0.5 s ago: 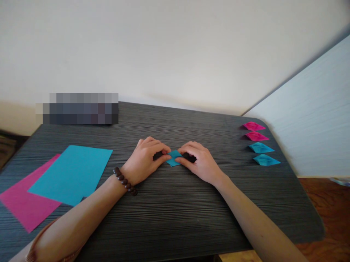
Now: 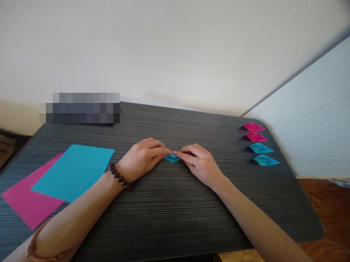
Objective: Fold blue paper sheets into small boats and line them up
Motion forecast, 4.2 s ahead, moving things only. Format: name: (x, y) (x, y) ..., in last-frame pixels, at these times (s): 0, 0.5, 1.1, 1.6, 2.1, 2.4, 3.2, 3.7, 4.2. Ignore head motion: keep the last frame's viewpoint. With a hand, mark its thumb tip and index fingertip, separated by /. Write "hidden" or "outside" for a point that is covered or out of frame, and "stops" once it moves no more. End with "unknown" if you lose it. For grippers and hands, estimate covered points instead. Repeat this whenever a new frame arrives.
left hand: (167, 155)/(173, 153) (164, 159)/(172, 155) (164, 161)/(171, 156) (169, 162)/(172, 155) (171, 158)/(169, 154) (171, 156)/(172, 156) (172, 152)/(174, 151) (167, 155)/(173, 154) (170, 155)/(174, 154)
right hand: (183, 158)/(173, 154) (183, 159)/(173, 155) (182, 160)/(173, 156) (188, 162)/(180, 157) (177, 159)/(176, 153) (176, 158)/(176, 157) (180, 154)/(178, 156) stops

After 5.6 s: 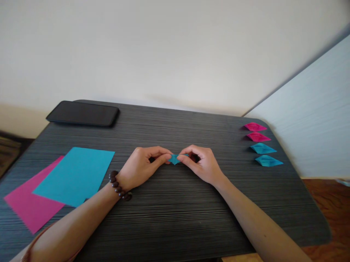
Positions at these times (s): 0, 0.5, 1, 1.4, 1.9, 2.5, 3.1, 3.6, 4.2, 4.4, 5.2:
small folded blue paper boat: (174, 159) (173, 159) (172, 161) (173, 162) (173, 158) (172, 155) (170, 151) (171, 151) (170, 150) (171, 150) (172, 153)
left hand: (171, 156)/(173, 158) (175, 166)/(175, 159) (171, 162)/(174, 161) (170, 158)/(176, 164) (174, 162)/(173, 153) (167, 147)/(168, 147) (171, 153)/(173, 138) (171, 154)/(172, 149) (171, 152)/(170, 143) (170, 151)/(170, 144) (169, 153)/(175, 146)
right hand: (179, 158)/(179, 159) (181, 159)/(179, 160) (180, 165)/(179, 165) (182, 160)/(180, 163) (180, 158)/(179, 166) (180, 159)/(178, 167) (175, 159)/(174, 157) (177, 158)/(180, 158) (173, 162)/(175, 160) (173, 160)/(175, 160) (176, 156)/(178, 158)

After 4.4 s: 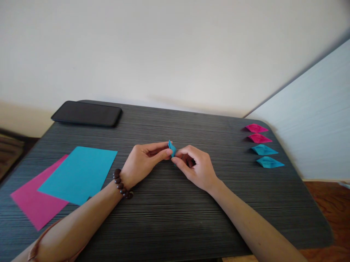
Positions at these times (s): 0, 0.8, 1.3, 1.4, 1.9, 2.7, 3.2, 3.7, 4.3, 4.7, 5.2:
left hand: (172, 152)/(172, 144) (171, 153)/(177, 147) (170, 156)/(173, 147) (171, 155)/(168, 157) (168, 153)/(161, 159) (170, 157)/(160, 161) (166, 157)/(159, 162) (168, 158)/(161, 161) (165, 157)/(161, 162) (163, 157)/(162, 165) (164, 158)/(162, 167)
right hand: (174, 161)/(176, 160) (177, 156)/(179, 158) (177, 156)/(178, 159) (177, 155)/(178, 159) (179, 155)/(181, 158) (178, 158)/(178, 160) (177, 160)/(179, 164) stops

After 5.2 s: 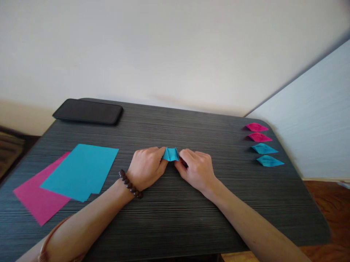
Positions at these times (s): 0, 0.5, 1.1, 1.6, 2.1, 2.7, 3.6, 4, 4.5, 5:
left hand: (165, 156)/(163, 164) (169, 157)/(167, 169) (171, 157)/(170, 171) (168, 156)/(174, 169) (174, 153)/(175, 159) (174, 152)/(178, 152) (178, 158)/(178, 155) (177, 154)/(177, 154) (178, 161)/(178, 154) (179, 161)/(178, 161)
right hand: (178, 159)/(182, 163) (179, 158)/(182, 164) (181, 158)/(179, 151) (183, 157)/(177, 155) (184, 156)/(179, 151) (186, 157)/(177, 151) (182, 154)/(183, 156) (181, 156)/(181, 158) (184, 152)/(185, 155) (182, 155)/(182, 161)

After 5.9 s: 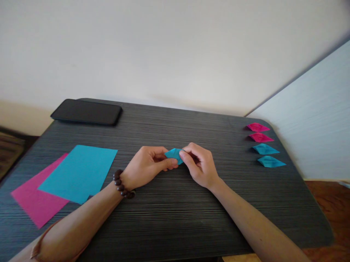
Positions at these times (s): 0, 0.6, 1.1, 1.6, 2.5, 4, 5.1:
small folded blue paper boat: (176, 156) (175, 162) (175, 157) (175, 156) (175, 153) (179, 148) (175, 149)
left hand: (178, 161)/(176, 164) (175, 157)/(175, 160) (173, 153)/(172, 155) (173, 153)/(172, 153) (172, 147)/(172, 147) (173, 158)/(175, 150) (171, 153)/(167, 153)
right hand: (182, 155)/(182, 161) (180, 160)/(183, 167) (177, 164)/(179, 163) (176, 164)/(180, 165) (182, 151)/(181, 152) (191, 146)/(190, 144) (182, 155)/(182, 153)

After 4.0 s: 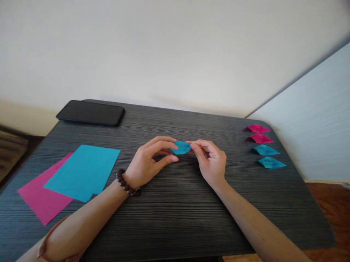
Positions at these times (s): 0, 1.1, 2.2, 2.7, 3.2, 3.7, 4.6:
small folded blue paper boat: (180, 148) (177, 149) (175, 153) (172, 154) (173, 156) stops
left hand: (175, 157)/(177, 150) (173, 153)/(169, 153) (173, 155)/(171, 146) (171, 157)/(170, 154) (173, 158)/(171, 155) (171, 157)/(170, 155) (170, 157)/(168, 157)
right hand: (193, 146)/(192, 144) (184, 155)/(184, 153) (184, 159)/(190, 156) (182, 159)/(179, 159) (180, 159)/(179, 159) (181, 158)/(181, 157) (179, 157)/(183, 159)

